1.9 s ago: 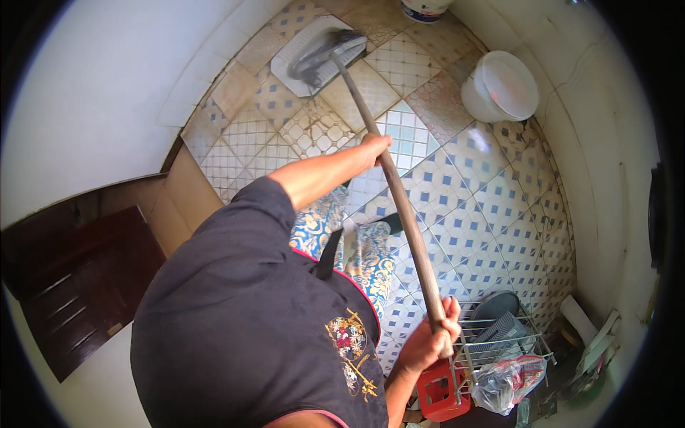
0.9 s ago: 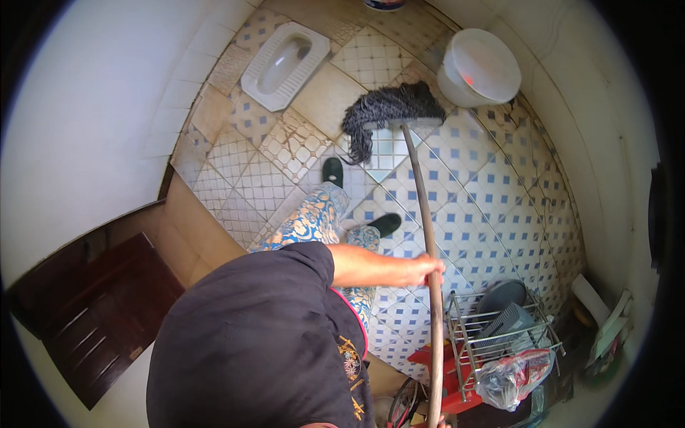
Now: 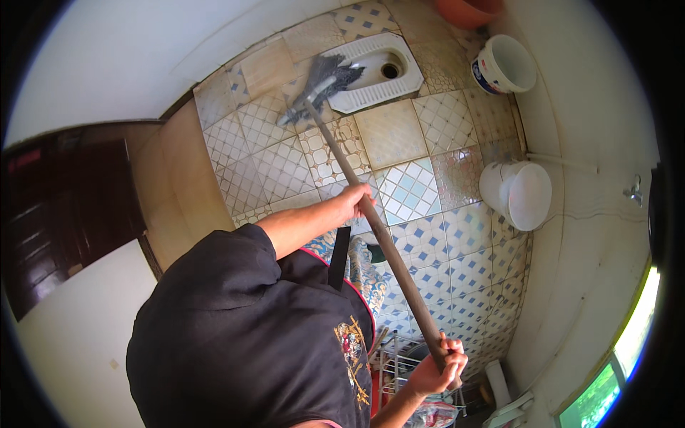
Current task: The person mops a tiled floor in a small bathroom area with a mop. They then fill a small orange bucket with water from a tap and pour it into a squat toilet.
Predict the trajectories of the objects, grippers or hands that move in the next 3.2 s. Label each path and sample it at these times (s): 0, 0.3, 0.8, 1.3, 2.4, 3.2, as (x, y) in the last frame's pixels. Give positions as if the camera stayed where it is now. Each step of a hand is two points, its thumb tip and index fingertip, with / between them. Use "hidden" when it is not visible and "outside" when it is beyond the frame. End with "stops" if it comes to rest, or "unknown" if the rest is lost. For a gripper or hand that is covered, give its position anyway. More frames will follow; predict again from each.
wooden-handled mop: (349, 173) (327, 198) (281, 133) (308, 63) (447, 54) outside
left hand: (371, 190)/(368, 193) (366, 216)/(365, 217) (299, 132)/(298, 135) (333, 90)/(333, 97) (501, 94)/(497, 98) (433, 60)/(421, 41)
right hand: (458, 363)/(450, 361) (485, 363)/(478, 361) (366, 224)/(369, 211) (502, 149)/(488, 150) unknown

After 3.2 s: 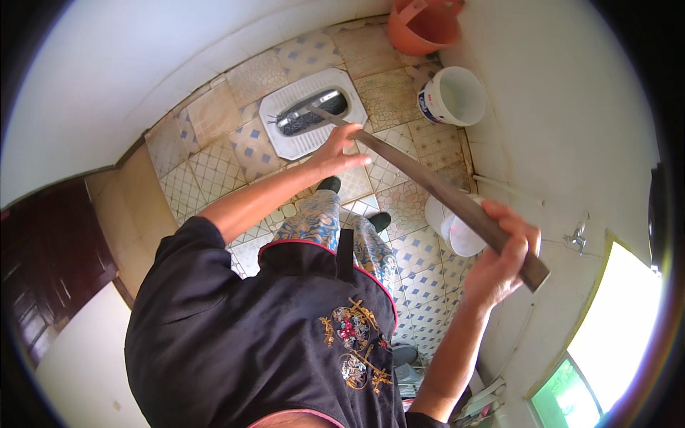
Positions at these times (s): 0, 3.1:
wooden-handled mop: (380, 147) (322, 96)
left hand: (367, 160)/(357, 127) (255, 25)/(256, 42)
right hand: (519, 230)/(508, 223) (574, 259)/(577, 239)

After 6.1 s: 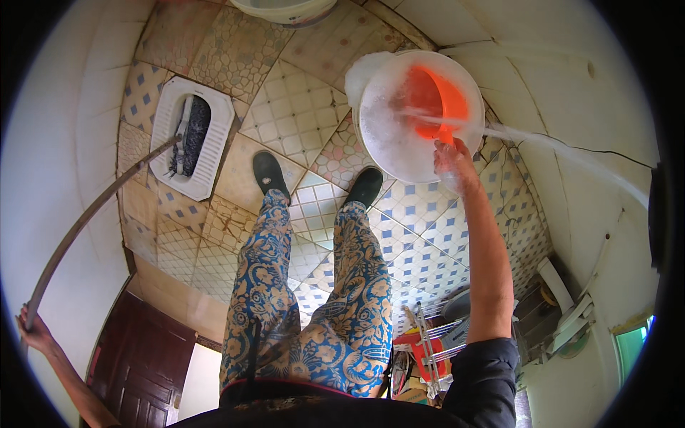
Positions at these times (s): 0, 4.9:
orange water scoop: (437, 105) (399, 119)
right hand: (442, 140)/(441, 139) (421, 140)/(412, 140)

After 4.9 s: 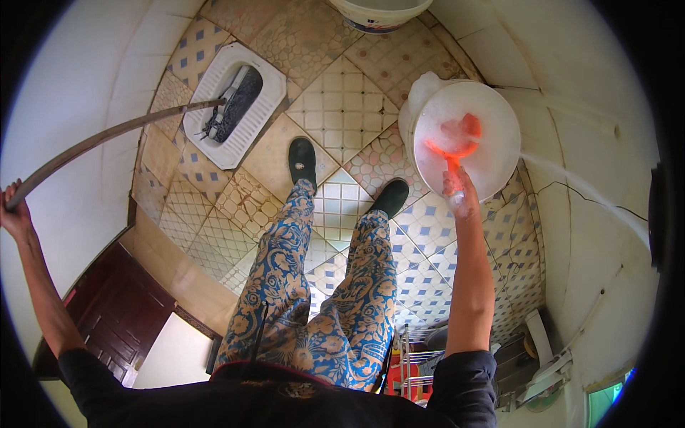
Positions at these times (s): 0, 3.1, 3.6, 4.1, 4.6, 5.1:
wooden-handled mop: (123, 128) hidden (77, 105) hidden hidden hidden
orange water scoop: (455, 144) (369, 156) (452, 197) (465, 200) (462, 216) (481, 220)
right hand: (462, 169)/(453, 167) (409, 225)/(402, 207) (454, 268)/(450, 248) (455, 269)/(450, 252) (445, 282)/(441, 261) (462, 272)/(458, 256)

